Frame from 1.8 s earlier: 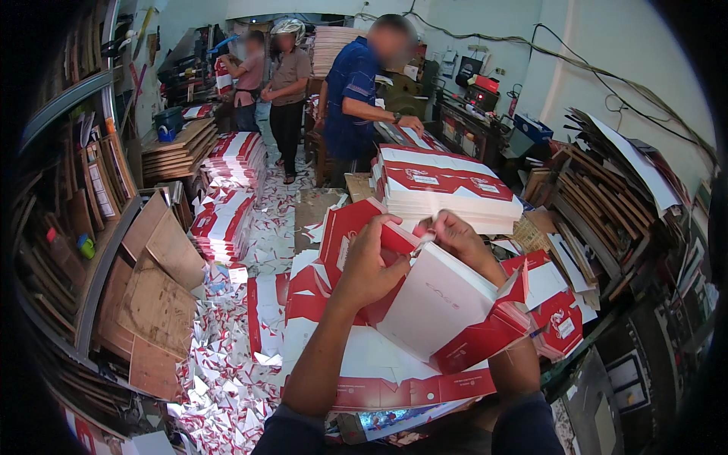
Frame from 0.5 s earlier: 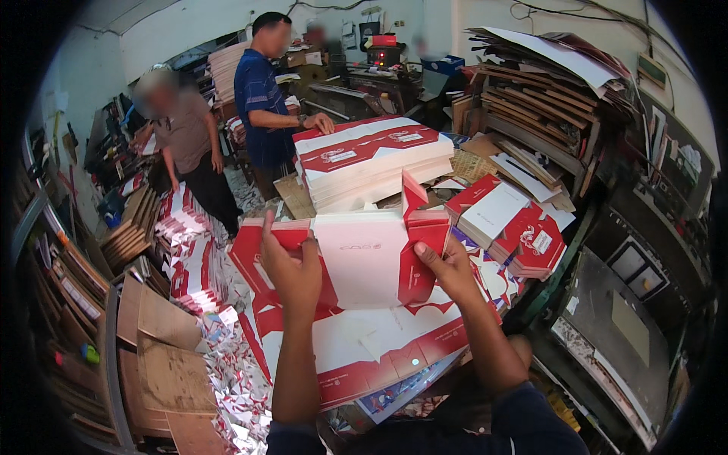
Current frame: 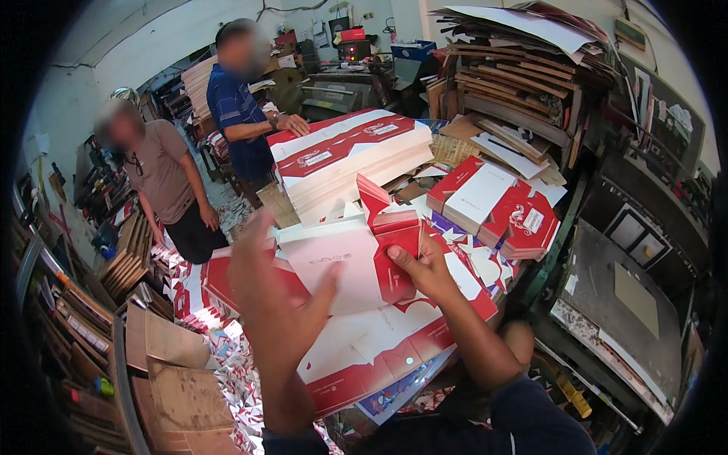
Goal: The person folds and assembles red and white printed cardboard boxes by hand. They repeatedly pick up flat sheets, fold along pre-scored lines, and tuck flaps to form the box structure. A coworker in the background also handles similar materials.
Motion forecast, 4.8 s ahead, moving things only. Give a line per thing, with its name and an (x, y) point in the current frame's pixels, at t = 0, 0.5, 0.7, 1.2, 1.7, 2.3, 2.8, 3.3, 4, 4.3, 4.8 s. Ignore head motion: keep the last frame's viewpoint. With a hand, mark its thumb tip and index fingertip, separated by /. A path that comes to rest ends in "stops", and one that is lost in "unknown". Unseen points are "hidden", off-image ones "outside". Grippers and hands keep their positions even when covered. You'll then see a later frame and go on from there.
stack of red and white box blanks: (336, 267) (341, 269) (340, 273) (346, 269) (351, 272) (345, 269) (348, 264) (351, 263) (321, 267) (315, 268) (307, 271)
left hand: (330, 267)/(270, 212) (385, 240)/(349, 207) (383, 240)/(347, 212) (378, 242)/(343, 216) (377, 244)/(340, 217) (381, 245)/(342, 221) (376, 244)/(342, 220) (370, 251)/(337, 228) (374, 241)/(359, 219) (380, 240)/(361, 219) (365, 235)/(359, 211)
right hand: (392, 250)/(387, 229) (408, 233)/(410, 224) (408, 235)/(411, 230) (442, 221)/(432, 224) (439, 238)/(441, 233) (410, 243)/(397, 242) (405, 233)/(395, 240) (417, 237)/(420, 232) (393, 223)/(391, 216) (389, 218)/(389, 192) (389, 220)/(396, 198)

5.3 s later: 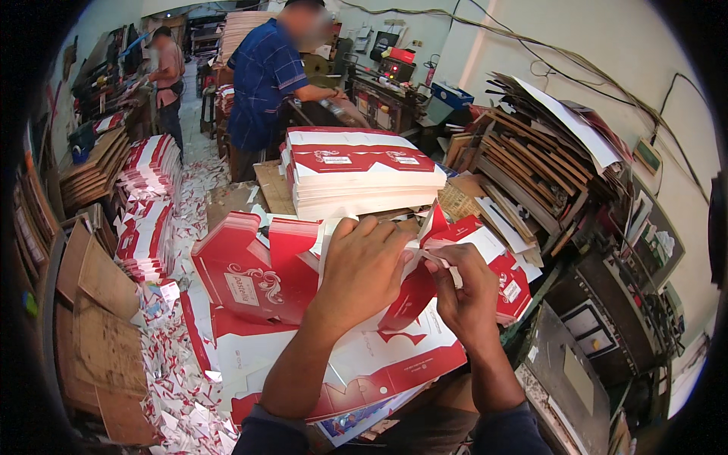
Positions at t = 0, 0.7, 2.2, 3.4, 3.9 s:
stack of red and white box blanks: (330, 279) (339, 279) (369, 290) (341, 280) (330, 279)
white cardboard offcut: (430, 258) (445, 292) (482, 306) hidden hidden
left hand: (406, 255)/(410, 237) (426, 260)/(408, 240) (413, 258)/(402, 242) (413, 281)/(410, 257) (423, 299)/(420, 261)
right hand: (434, 267)/(436, 251) (413, 289)/(444, 283) (438, 330)/(436, 290) (445, 253)/(426, 268) (417, 284)/(405, 279)

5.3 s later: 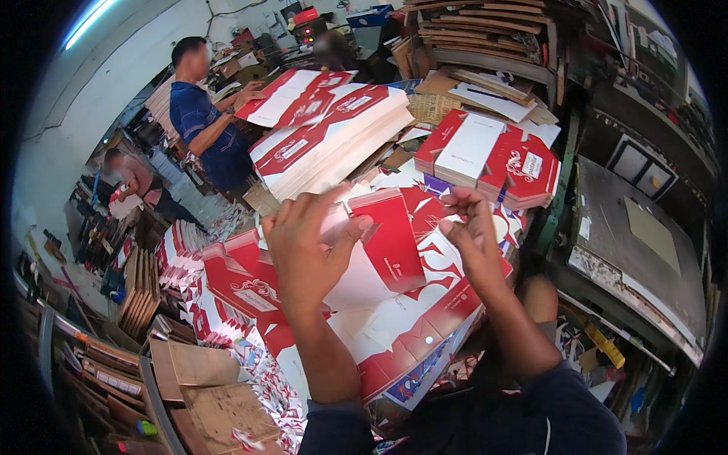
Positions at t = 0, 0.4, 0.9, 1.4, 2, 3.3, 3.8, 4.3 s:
stack of red and white box blanks: (330, 262) (317, 261) (283, 251) (278, 251) (324, 322) (369, 314) stops
left hand: (372, 225)/(345, 199) (274, 197)/(241, 217) (185, 278)/(189, 255) (265, 273)/(131, 257) (299, 225)/(277, 233) (364, 251)/(339, 253) (359, 247)/(334, 253) (356, 246)/(331, 254)
right hand: (434, 229)/(450, 196) (406, 286)/(413, 236) (349, 231)/(344, 195) (350, 243)/(339, 207) (352, 285)/(346, 265) (378, 239)/(383, 234) (373, 227)/(374, 228) (372, 229)/(372, 229)

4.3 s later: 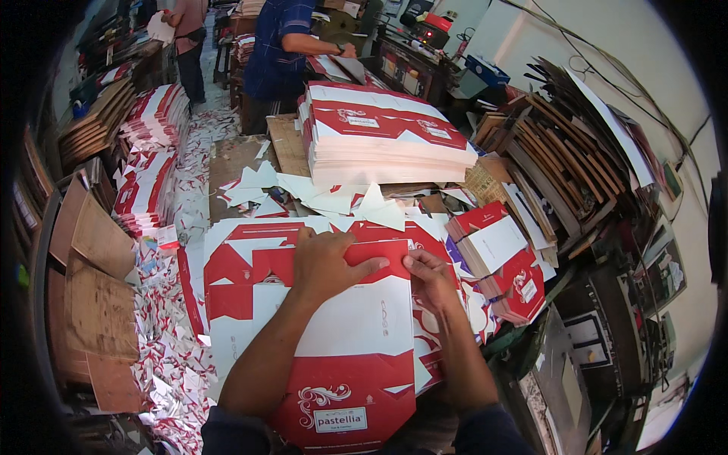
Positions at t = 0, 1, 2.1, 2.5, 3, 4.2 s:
left hand: (385, 266)/(349, 252) (384, 266)/(349, 254) (382, 263)/(346, 252) (382, 260)/(349, 245) (381, 260)/(349, 245) (366, 240)/(340, 241)
right hand: (404, 258)/(398, 256) (394, 262)/(401, 261) (404, 270)/(410, 264) (396, 276)/(415, 262) (427, 262)/(429, 266) (376, 271)/(375, 266)

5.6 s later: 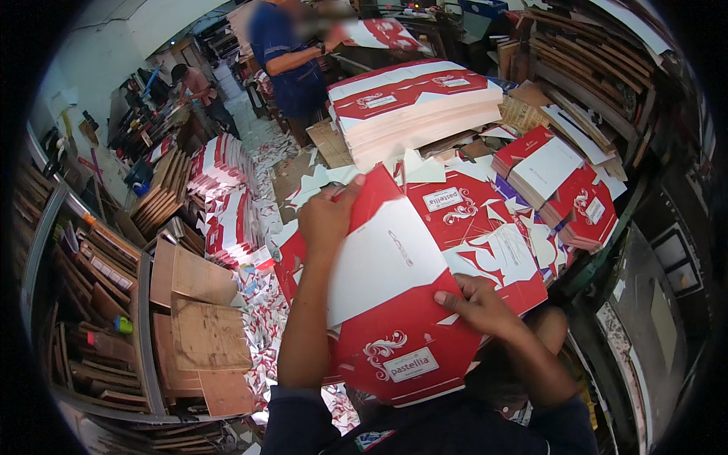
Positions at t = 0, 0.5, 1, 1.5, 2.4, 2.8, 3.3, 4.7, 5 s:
stack of red and white box blanks: (387, 284) (379, 232) (368, 239) (363, 236) (352, 241) (368, 241) (357, 250) (345, 231) (359, 233)
bunch of cardboard trim strips: hidden hidden (320, 196) (324, 193) (320, 191) hidden hidden (383, 259) (409, 118)
left hand: (360, 179)/(339, 194) (279, 215)/(291, 208) (310, 225)/(292, 204) (310, 225)/(292, 207) (309, 216)/(288, 205) (316, 217)/(288, 206) (302, 222)/(274, 214) (314, 199)/(282, 198) (315, 206)/(280, 196)
right hand: (437, 296)/(432, 287) (432, 212)/(446, 191) (352, 211)/(367, 204) (344, 193)/(367, 199) (351, 200)/(347, 189) (361, 209)/(358, 201) (349, 219)/(348, 209) (364, 243)/(368, 235) (400, 92)/(417, 111)

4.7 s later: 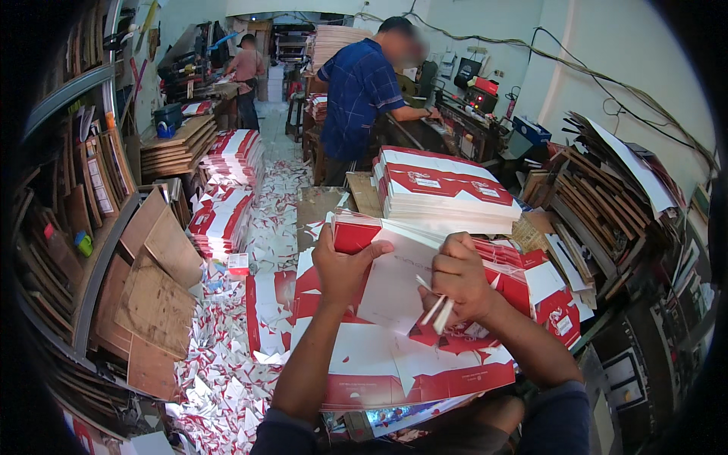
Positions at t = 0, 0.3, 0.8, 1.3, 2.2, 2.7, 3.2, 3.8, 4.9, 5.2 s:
stack of red and white box blanks: (409, 279) (422, 284) (421, 279) (423, 285) (426, 278) (425, 281) (431, 286) stops
bunch of cardboard trim strips: (438, 309) (494, 220) (473, 303) hidden hidden hidden hidden hidden hidden hidden
left hand: (392, 244)/(354, 228) (389, 249)/(354, 226) (382, 244)/(358, 224) (377, 259)/(353, 225) (207, 358)/(198, 344) (432, 262)/(425, 206) (454, 276)/(430, 239) (457, 292)/(435, 251) (485, 281)/(471, 258) (491, 271)/(480, 257)
right hand: (424, 293)/(437, 288) (497, 200)/(500, 217) (533, 276)/(520, 277) (469, 276)/(478, 254) (470, 272)/(487, 255) (466, 271)/(485, 256) (470, 265)/(471, 247) (475, 276)/(469, 272) (497, 292)/(503, 275) (493, 288)/(500, 274)

